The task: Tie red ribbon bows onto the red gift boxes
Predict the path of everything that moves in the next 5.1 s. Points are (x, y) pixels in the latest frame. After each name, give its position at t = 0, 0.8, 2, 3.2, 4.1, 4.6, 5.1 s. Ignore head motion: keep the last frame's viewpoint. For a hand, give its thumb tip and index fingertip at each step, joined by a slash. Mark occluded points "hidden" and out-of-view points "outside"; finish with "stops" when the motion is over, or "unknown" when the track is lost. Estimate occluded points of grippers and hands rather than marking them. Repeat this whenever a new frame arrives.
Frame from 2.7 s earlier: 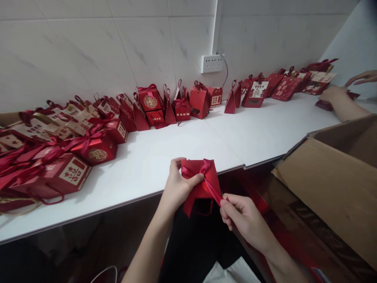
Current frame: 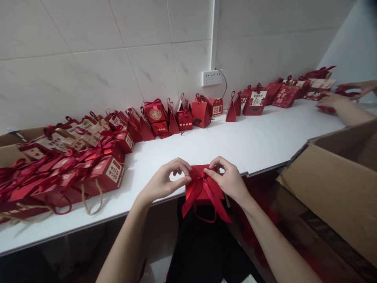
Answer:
red gift box with ribbon bow and red cord handle: (203, 186) (205, 187) (204, 186) (211, 196) (310, 258) hidden (355, 271)
left hand: (192, 178)/(189, 181) (194, 173)/(190, 174) (188, 175)/(185, 188) (203, 192)/(201, 195) unknown
right hand: (205, 168)/(211, 171) (207, 169)/(211, 169) (217, 171)/(219, 171) (214, 214)/(226, 171) (320, 276)/outside unknown

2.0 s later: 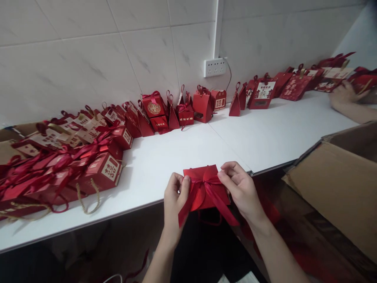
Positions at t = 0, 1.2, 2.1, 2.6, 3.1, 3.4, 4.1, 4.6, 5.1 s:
red gift box with ribbon bow and red cord handle: (204, 187) (212, 199) outside hidden outside outside hidden hidden hidden
left hand: (187, 175)/(184, 189) (203, 196)/(201, 200) unknown
right hand: (219, 172)/(221, 171) (215, 217)/(229, 172) outside unknown

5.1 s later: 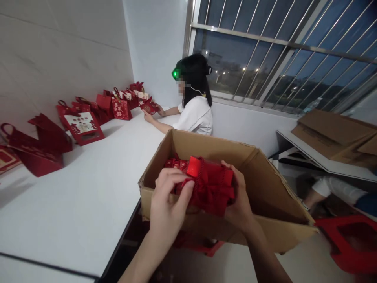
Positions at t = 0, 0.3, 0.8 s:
red gift box with ribbon bow and red cord handle: (209, 186) (209, 184) (231, 157)
left hand: (189, 182)/(191, 181) (212, 206)/(216, 210) (188, 191)/(186, 197)
right hand: (204, 203)/(230, 166) (205, 203)/(230, 166) (232, 155)/(234, 150)

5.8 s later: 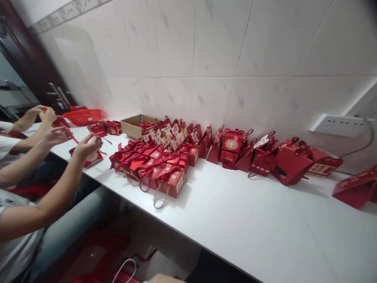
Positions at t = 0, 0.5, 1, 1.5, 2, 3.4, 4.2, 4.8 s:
red gift box with Chinese characters, ribbon and gold cord handle: (171, 180) (171, 180) (190, 189) (215, 211) (217, 220) (230, 227) (226, 225) (229, 227)

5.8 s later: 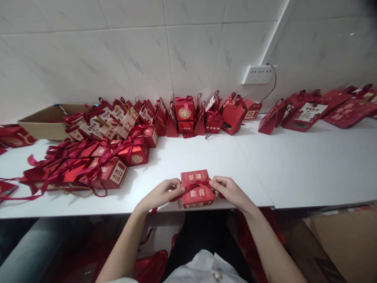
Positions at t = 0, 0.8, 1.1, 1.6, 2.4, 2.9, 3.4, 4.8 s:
left hand: (186, 188)/(176, 195) (183, 192)/(175, 202) (186, 189)/(180, 198) (185, 187)/(184, 192) (194, 178)/(198, 180) (191, 178)/(193, 180) (197, 180)/(200, 187) (183, 190)/(183, 193)
right hand: (208, 180)/(215, 191) (211, 184)/(220, 194) (205, 189)/(202, 193) (199, 183)/(190, 183) (199, 182)/(193, 187) (200, 181)/(198, 182) (202, 178)/(200, 179) (212, 195)/(204, 200)

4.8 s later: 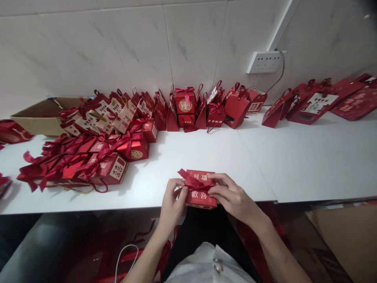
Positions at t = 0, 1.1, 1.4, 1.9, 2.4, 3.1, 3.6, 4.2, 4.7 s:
left hand: (185, 186)/(185, 189) (188, 185)/(183, 181) (189, 189)/(201, 184) (190, 187)/(200, 182) (190, 192)/(207, 182) (191, 190)/(205, 177) (189, 187)/(188, 175) (187, 182)/(183, 191) (186, 182)/(182, 192)
right hand: (216, 191)/(207, 196) (188, 179)/(191, 182) (193, 169)/(194, 171) (221, 187)/(219, 183) (209, 161)/(213, 165) (211, 188)/(215, 199) (208, 188)/(209, 193) (212, 182)/(219, 192) (217, 182)/(220, 189)

